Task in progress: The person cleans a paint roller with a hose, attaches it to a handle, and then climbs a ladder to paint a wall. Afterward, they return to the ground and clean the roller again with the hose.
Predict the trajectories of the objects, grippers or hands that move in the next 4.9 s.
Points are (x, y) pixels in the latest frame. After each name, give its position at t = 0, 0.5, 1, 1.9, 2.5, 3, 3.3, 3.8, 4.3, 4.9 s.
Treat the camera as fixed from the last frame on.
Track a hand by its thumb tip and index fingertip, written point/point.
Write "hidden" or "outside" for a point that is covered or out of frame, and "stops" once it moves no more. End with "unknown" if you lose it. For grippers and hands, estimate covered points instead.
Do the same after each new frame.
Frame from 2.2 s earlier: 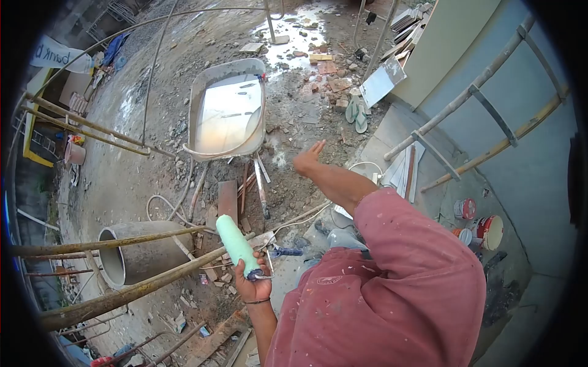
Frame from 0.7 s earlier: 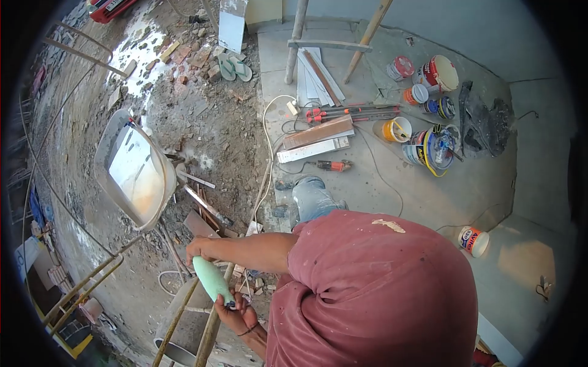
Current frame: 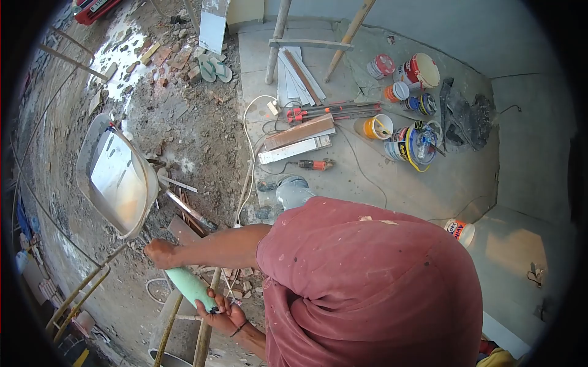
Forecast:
green paint roller with blue handle: (191, 287) (189, 288) (197, 305) (219, 310) (211, 345) (216, 287) (216, 280) (208, 296) (216, 326) (224, 336)
left hand: (195, 300)/(205, 294) (200, 297)/(205, 295) (209, 308)/(215, 308) (233, 316)/(231, 324) (231, 354)/(226, 339) (228, 295)/(228, 295) (231, 286)/(230, 292) (228, 294)/(225, 304) (233, 321)/(234, 323) (239, 355)/(220, 358)
right hand: (154, 258)/(156, 257) (129, 258)/(133, 250) (199, 205)/(194, 188) (200, 309)/(202, 305) (175, 343)/(174, 341) (190, 284)/(190, 276) (191, 279)/(191, 271) (175, 300)/(177, 294) (185, 215)/(179, 207) (227, 302)/(218, 306)

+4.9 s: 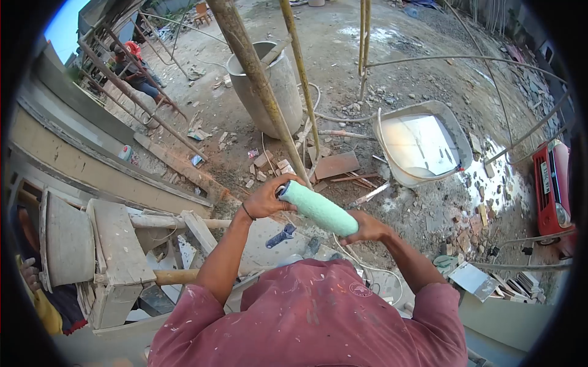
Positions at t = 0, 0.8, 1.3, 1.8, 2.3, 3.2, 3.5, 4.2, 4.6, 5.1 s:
green paint roller with blue handle: (319, 209) (322, 212) (356, 229) (374, 207) (371, 230) (386, 214) (391, 208) (511, 137) (371, 171) (391, 161)
left hand: (299, 213)/(304, 186) (335, 206)/(336, 208) (346, 192)/(351, 198) (376, 218)/(376, 221) (383, 204)/(382, 210) (388, 248)/(399, 248) (391, 238)/(401, 240) (275, 245)/(278, 247) (273, 308)/(274, 310) (267, 278)/(267, 280)
right hand: (346, 241)/(340, 222) (330, 236)/(340, 226) (358, 255)/(360, 252) (361, 228)/(364, 232) (361, 246)/(368, 247) (370, 250)/(381, 244) (378, 254)/(381, 254) (464, 127)/(464, 138) (384, 208)/(386, 212) (384, 215)/(386, 219)

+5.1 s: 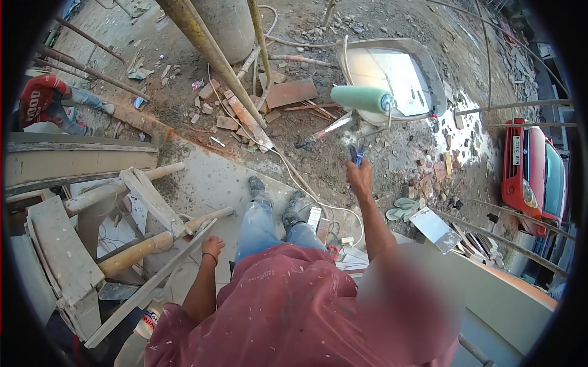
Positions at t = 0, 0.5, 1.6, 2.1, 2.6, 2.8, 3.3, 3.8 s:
green paint roller with blue handle: (361, 99) (530, 146) (474, 115) (346, 121) (349, 140) (384, 139) (430, 122) (455, 102)
left hand: (217, 236)/(218, 237) (219, 228)/(222, 226) (208, 217)/(211, 216) (224, 272)/(224, 273) (248, 171)/(250, 167) (332, 183)/(333, 182) (418, 175)/(416, 181) (441, 143)/(439, 143)
right hand: (349, 163)/(351, 169) (391, 82)/(387, 92) (361, 91)/(359, 100) (335, 171)/(336, 177) (352, 203)/(354, 201) (369, 204)/(372, 202) (417, 188)/(430, 175) (433, 224)/(431, 225)

